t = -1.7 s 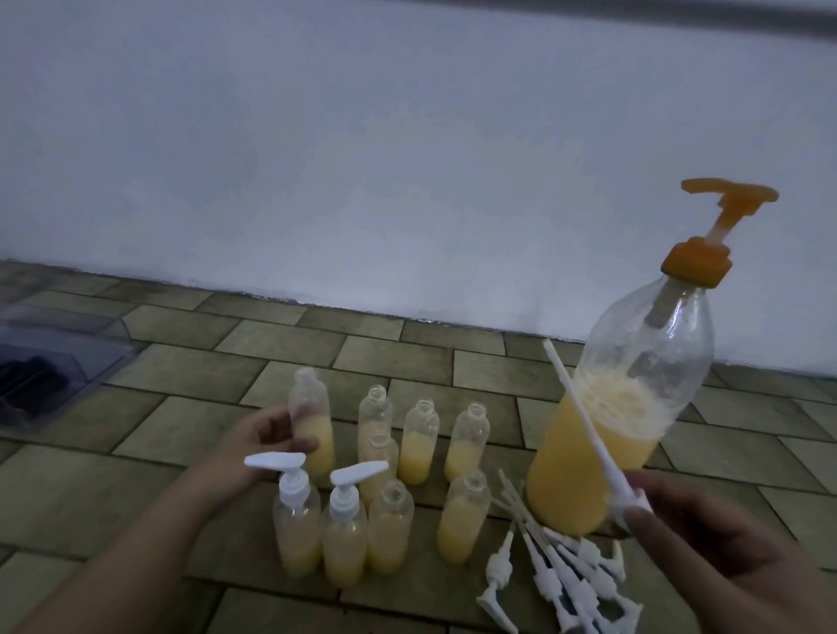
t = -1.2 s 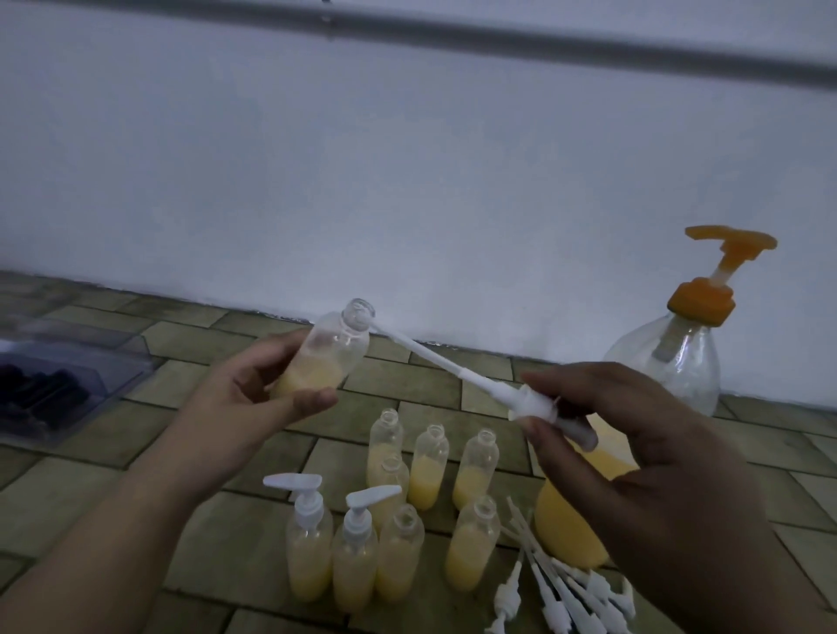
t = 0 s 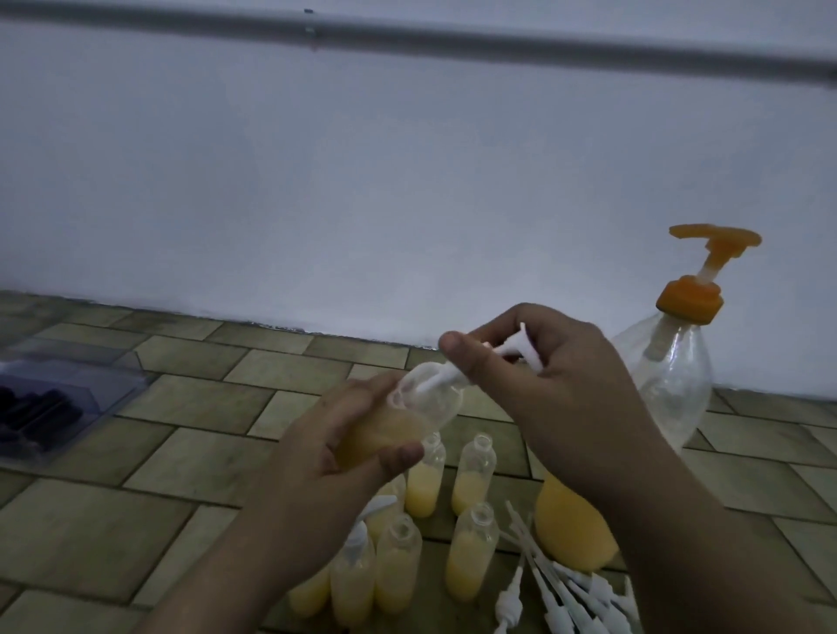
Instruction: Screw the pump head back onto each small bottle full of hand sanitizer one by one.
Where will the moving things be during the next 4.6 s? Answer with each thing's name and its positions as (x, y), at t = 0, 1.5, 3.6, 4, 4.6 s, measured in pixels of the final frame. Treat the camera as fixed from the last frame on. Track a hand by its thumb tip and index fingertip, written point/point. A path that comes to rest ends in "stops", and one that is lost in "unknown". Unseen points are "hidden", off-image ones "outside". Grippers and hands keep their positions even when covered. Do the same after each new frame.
small clear bottle of yellow sanitizer: (392, 418) (439, 447) hidden (321, 497) (321, 497)
white pump head with tube: (494, 356) (483, 356) hidden (318, 463) (318, 463)
left hand: (423, 456)/(422, 368) (459, 458)/(466, 418) unknown
right hand: (451, 328)/(459, 342) (490, 354)/(473, 340) (571, 588)/(579, 566) outside/(531, 621) outside

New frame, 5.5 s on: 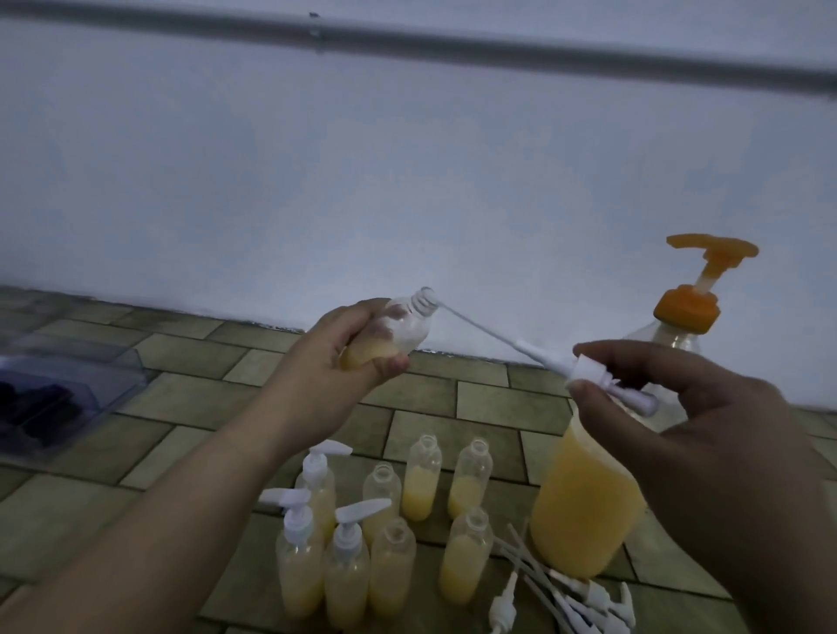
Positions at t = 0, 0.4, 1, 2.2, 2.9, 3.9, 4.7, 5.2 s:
small clear bottle of yellow sanitizer: (388, 332) (408, 359) (429, 390) (431, 377) (359, 405) (358, 468) stops
small clear bottle of yellow sanitizer: (381, 497) (381, 497) (381, 497) (381, 497) (381, 497) (381, 497) (378, 502) (402, 410)
white pump head with tube: (587, 375) (578, 347) (478, 325) (482, 333) (370, 351) (359, 426) stops
white pump head with tube: (502, 612) (502, 612) (502, 612) (502, 612) (502, 612) (502, 612) outside (606, 550)
left hand: (413, 355)/(412, 304) (428, 381)/(437, 324) (459, 392)/(473, 362) (458, 389)/(457, 365) (379, 405)/(382, 372) (308, 363)/(329, 345) (382, 485)/(415, 471) (396, 414)/(405, 378)
right hand: (571, 387)/(578, 353) (553, 353)/(559, 332) (446, 356)/(473, 327) (461, 330)/(472, 329) (621, 474)/(620, 403) outside/(522, 586) outside (575, 557)/(568, 521)

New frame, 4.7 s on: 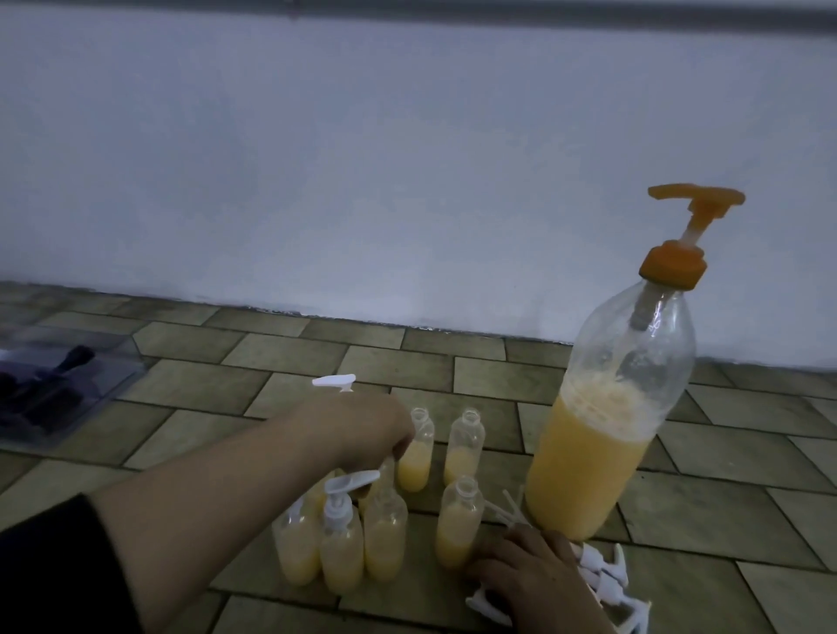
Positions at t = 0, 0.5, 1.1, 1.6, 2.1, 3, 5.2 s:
small clear bottle of yellow sanitizer: (370, 473) (380, 378) (396, 385) (412, 382) (421, 411) (420, 402) (363, 470)
white pump head with tube: (487, 595) (582, 503) (633, 243) (448, 314) (450, 321) (450, 351) (378, 425)
left hand: (375, 457)/(409, 443) (378, 384)/(387, 349) (451, 394)/(424, 326) (476, 378)/(457, 337) (458, 379)/(477, 369) (477, 403)/(471, 362) (398, 425)/(407, 402)
right hand: (479, 600)/(475, 612) (559, 516)/(551, 482) (675, 295)/(652, 245) (428, 343)/(455, 333) (455, 323)/(449, 286) (464, 362)/(456, 337) unknown

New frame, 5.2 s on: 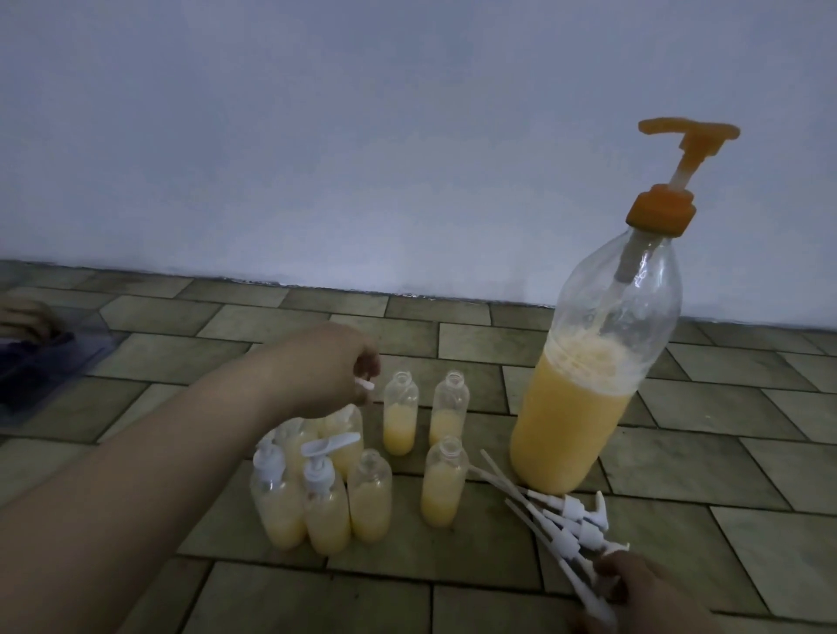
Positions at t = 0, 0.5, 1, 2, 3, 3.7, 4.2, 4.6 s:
small clear bottle of yellow sanitizer: (344, 435) hidden hidden hidden (294, 407) stops
small clear bottle of yellow sanitizer: (370, 497) hidden hidden hidden (410, 425) (400, 432) (400, 440) (403, 446)
white pump head with tube: (358, 390) (327, 393) stops
white pump head with tube: hidden hidden (602, 525) hidden (432, 364) (411, 343) (416, 364) (424, 386)
left hand: (380, 389)/(388, 366) (407, 469)/(403, 444) (417, 437)/(421, 409) unknown

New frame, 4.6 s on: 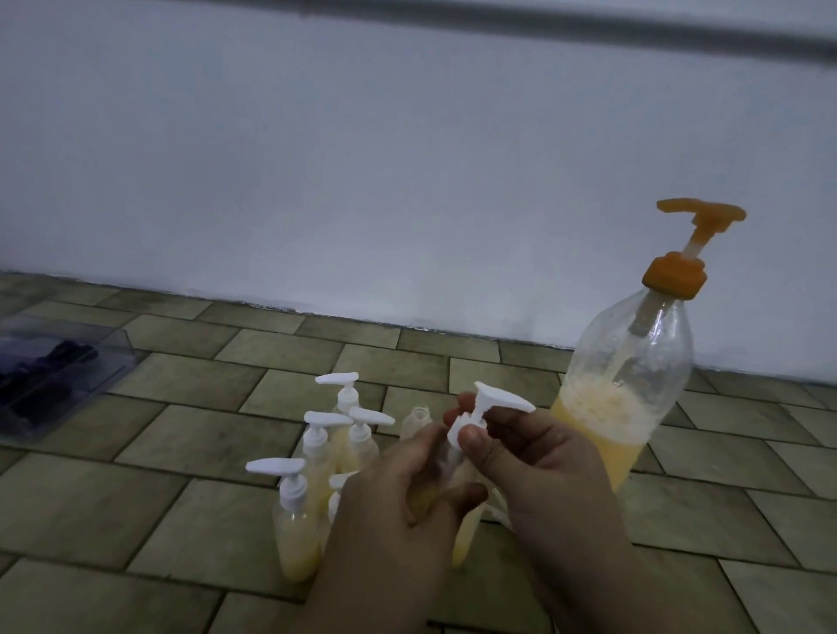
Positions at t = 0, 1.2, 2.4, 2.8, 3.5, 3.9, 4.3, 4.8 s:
small clear bottle of yellow sanitizer: (438, 484) (414, 540) stops
small clear bottle of yellow sanitizer: (416, 424) (416, 424) (421, 440) (448, 367) (437, 385) (454, 374) (461, 376) (460, 380)
white pump head with tube: (467, 430) (429, 494) stops
white pump head with tube: hidden (576, 581) (602, 573) (657, 405) (607, 315) (496, 316) (490, 321) (498, 332)
left hand: (487, 485)/(482, 419) (470, 516)/(386, 413) (426, 431)/(424, 401) (456, 355)/(440, 333) (466, 389)/(447, 326) (509, 396)/(478, 328) (513, 400)/(483, 331) (514, 403)/(485, 330)
right hand: (455, 443)/(451, 405) (551, 632)/(566, 592) (646, 605)/(640, 593) (642, 419)/(637, 370) (605, 323)/(558, 287) (453, 309)/(484, 310) (466, 319)/(485, 301) (477, 332)/(490, 329)

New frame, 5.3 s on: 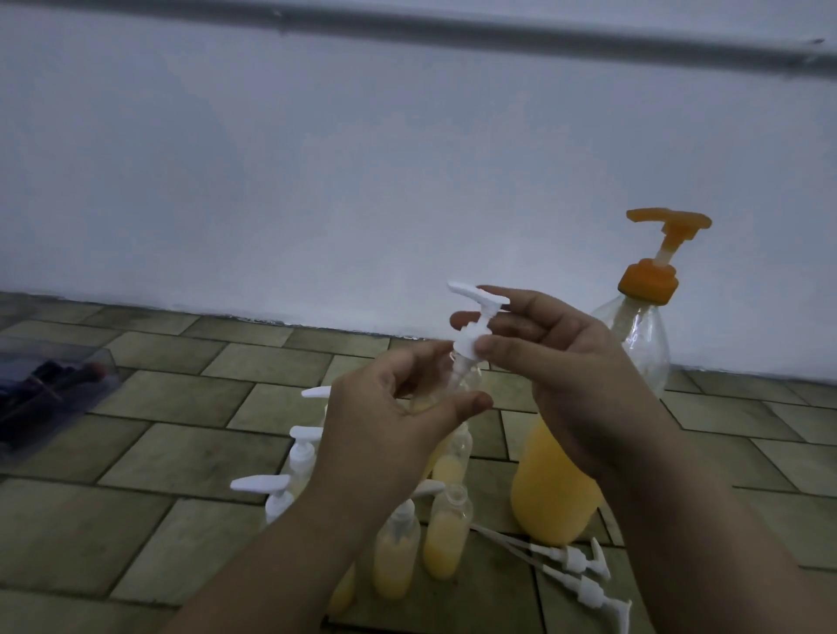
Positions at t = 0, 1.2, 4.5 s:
small clear bottle of yellow sanitizer: (445, 399) (433, 380) (407, 457)
small clear bottle of yellow sanitizer: (452, 456) (452, 456) (483, 397)
white pump head with tube: (471, 342) (459, 337) (407, 424)
left hand: (497, 408)/(468, 338) (480, 384)/(463, 332) (492, 395)/(492, 354)
right hand: (484, 342)/(470, 294) (449, 336)/(464, 321) unknown

